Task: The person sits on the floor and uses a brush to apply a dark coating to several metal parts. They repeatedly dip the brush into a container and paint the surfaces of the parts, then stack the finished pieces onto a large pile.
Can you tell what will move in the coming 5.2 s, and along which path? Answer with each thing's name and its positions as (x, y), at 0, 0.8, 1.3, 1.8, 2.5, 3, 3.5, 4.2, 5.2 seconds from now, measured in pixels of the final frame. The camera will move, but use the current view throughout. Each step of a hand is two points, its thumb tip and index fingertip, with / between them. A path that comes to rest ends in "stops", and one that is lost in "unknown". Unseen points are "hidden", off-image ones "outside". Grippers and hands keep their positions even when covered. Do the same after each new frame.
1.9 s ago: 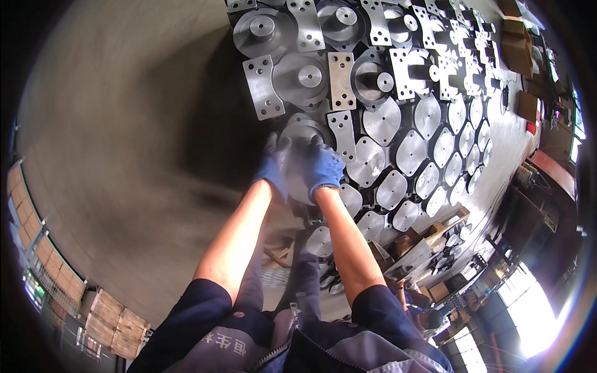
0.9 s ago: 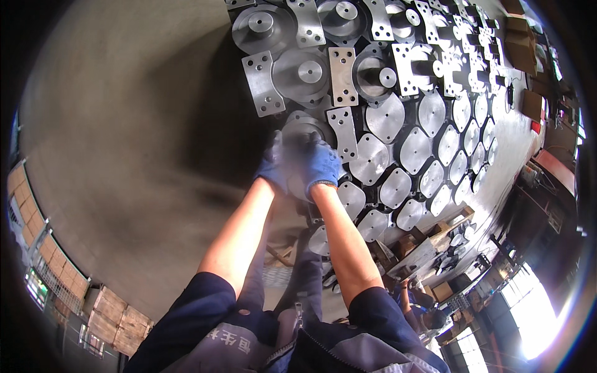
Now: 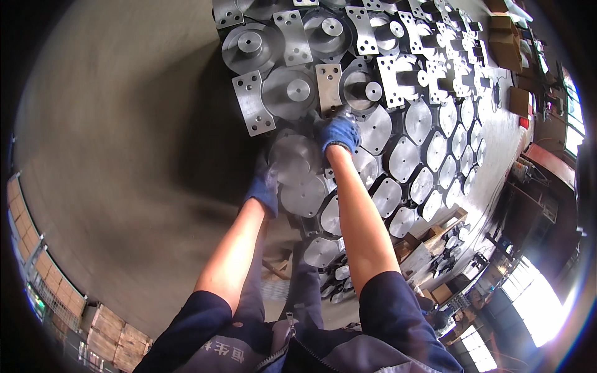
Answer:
steel flanged bracket with hub: hidden hidden hidden hidden hidden (345, 271) (345, 271) (346, 268) (414, 270)
left hand: (282, 152)/(279, 142) (246, 95)/(248, 92) (233, 123)/(241, 124) (271, 136)/(281, 142) (258, 138)/(272, 141) (288, 203)/(282, 187) (321, 288)/(328, 281) (304, 290)/(304, 284) (313, 271)/(321, 262)
right hand: (313, 115)/(342, 110) (321, 114)/(337, 108) (287, 169)/(302, 150) (290, 163)/(302, 153) (289, 201)/(303, 184) (321, 275)/(317, 277) (319, 287)/(318, 285) (336, 272)/(334, 269) (388, 272)/(394, 269)

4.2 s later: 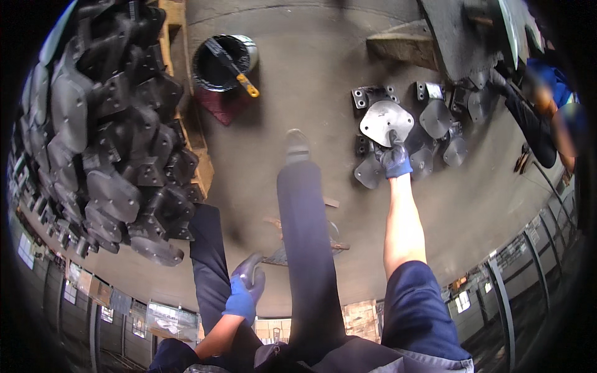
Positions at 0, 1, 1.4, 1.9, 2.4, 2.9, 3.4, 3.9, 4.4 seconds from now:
steel flanged bracket with hub: (82, 233) (82, 233) (82, 233) (86, 222) (91, 210) stops
steel flanged bracket with hub: (384, 118) (47, 304) (42, 211) (47, 233) (53, 201) (47, 204) (49, 196) (48, 204) (48, 201)
left hand: (260, 271)/(260, 258) (146, 289)/(139, 276) (132, 284)/(127, 273) (95, 231)/(85, 224) (98, 220)/(96, 218) stops
right hand: (393, 131)/(392, 126) (73, 298)/(65, 290) (66, 199)/(66, 193) (68, 218)/(49, 205) (66, 191)/(65, 167) (60, 195)/(57, 182) (63, 189)/(59, 176) (61, 197)/(59, 185) (64, 197)/(60, 186)

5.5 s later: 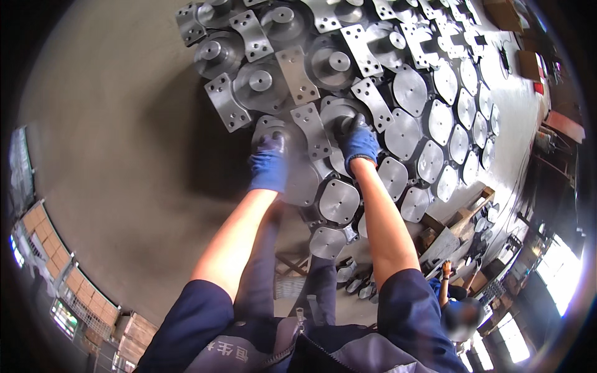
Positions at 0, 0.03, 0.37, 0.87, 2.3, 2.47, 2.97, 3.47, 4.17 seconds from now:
left hand: (285, 156)/(272, 139) (285, 156)/(272, 138) (284, 156)/(274, 141) (285, 154)/(270, 140) (278, 151)/(271, 124) (275, 150)/(271, 119) (347, 219)/(360, 201) (347, 198)/(365, 176) (346, 185)/(344, 170)
right hand: (338, 132)/(353, 123) (338, 131)/(354, 123) (339, 131)/(355, 124) (341, 132)/(356, 124) (341, 132)/(352, 114) (342, 179)/(347, 168) (341, 275)/(340, 275) (337, 283)/(334, 282) (336, 274)/(335, 272)

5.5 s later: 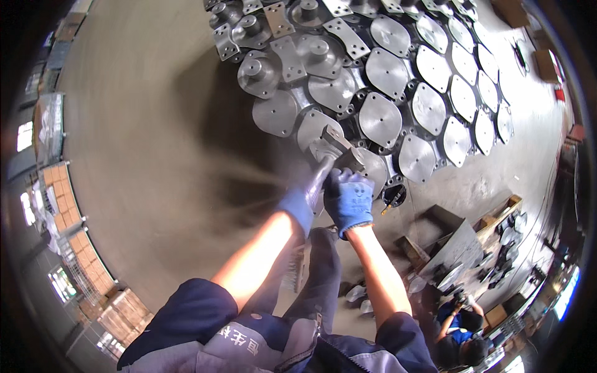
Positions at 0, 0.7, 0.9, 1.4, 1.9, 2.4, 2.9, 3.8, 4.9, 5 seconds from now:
steel flanged bracket with hub: (338, 154) (312, 163) (310, 166) (281, 138) (285, 111) (286, 108) (283, 104) hidden hidden hidden
steel flanged bracket with hub: hidden hidden hidden hidden hidden hidden hidden (359, 292) (340, 265) (329, 263)
left hand: (332, 159)/(331, 162) (301, 172)/(304, 169) (300, 175)/(303, 171) (313, 168)/(322, 163) (264, 131)/(261, 128) (272, 124)/(267, 125) (260, 122)/(263, 120) (295, 277)/(299, 270) (338, 257)/(333, 256) (316, 257)/(314, 259)
right hand: (333, 184)/(336, 180) (305, 168)/(324, 159) (305, 172)/(322, 168) (292, 158)/(292, 151) (300, 118)/(291, 107) (305, 105)/(310, 97) (310, 119)/(314, 107) (361, 291)/(356, 290) (334, 273)/(335, 268) (322, 276)/(325, 270)

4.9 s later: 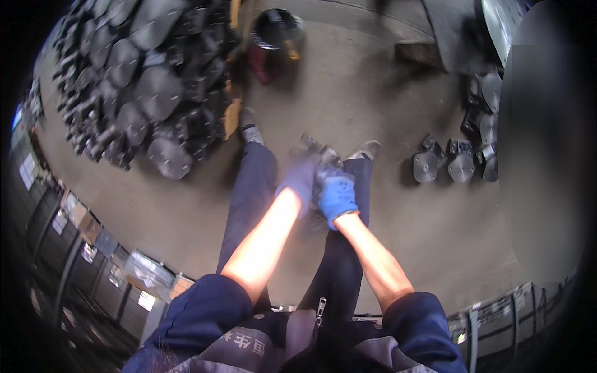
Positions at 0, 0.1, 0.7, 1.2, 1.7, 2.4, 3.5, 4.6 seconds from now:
steel flanged bracket with hub: (319, 168) (294, 180) (181, 167) (121, 106) (127, 66) (107, 88) stops
left hand: (318, 156)/(321, 157) (289, 183)/(296, 184) (178, 193)/(181, 178) (101, 148)/(102, 151) (107, 131)/(109, 137) (107, 133)/(108, 140) (103, 135)/(103, 140) (104, 137)/(102, 141)
right hand: (324, 183)/(322, 174) (294, 206)/(291, 196) (168, 194)/(185, 162) (121, 123)/(127, 106) (125, 59)/(124, 51) (104, 86)/(107, 79) (100, 87)/(101, 78) (92, 119)/(81, 106)

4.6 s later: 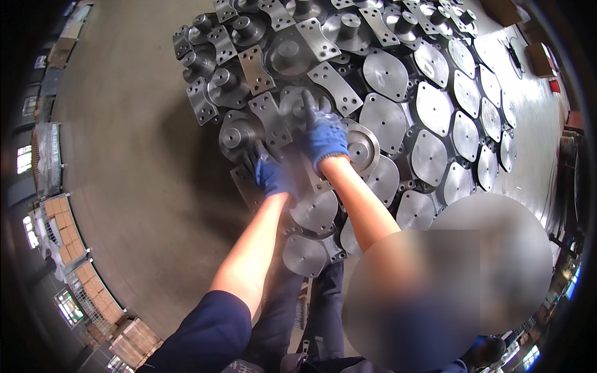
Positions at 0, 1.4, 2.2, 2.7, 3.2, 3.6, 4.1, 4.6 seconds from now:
steel flanged bracket with hub: (345, 157) (345, 157) (345, 157) (342, 155) (339, 145) stops
left hand: (270, 146)/(258, 139) (276, 147)/(263, 140) (277, 152)/(263, 143) (274, 149)/(264, 143) (272, 147)/(262, 142) (275, 150)/(265, 145) (269, 145)/(263, 141) (261, 135)/(257, 138)
right hand: (299, 130)/(310, 95) (296, 118)/(308, 97) (320, 117)/(336, 91) (344, 154)/(357, 138) (340, 142)/(352, 131) (336, 111)/(359, 84) (337, 98)/(359, 83) (354, 305)/(353, 303)

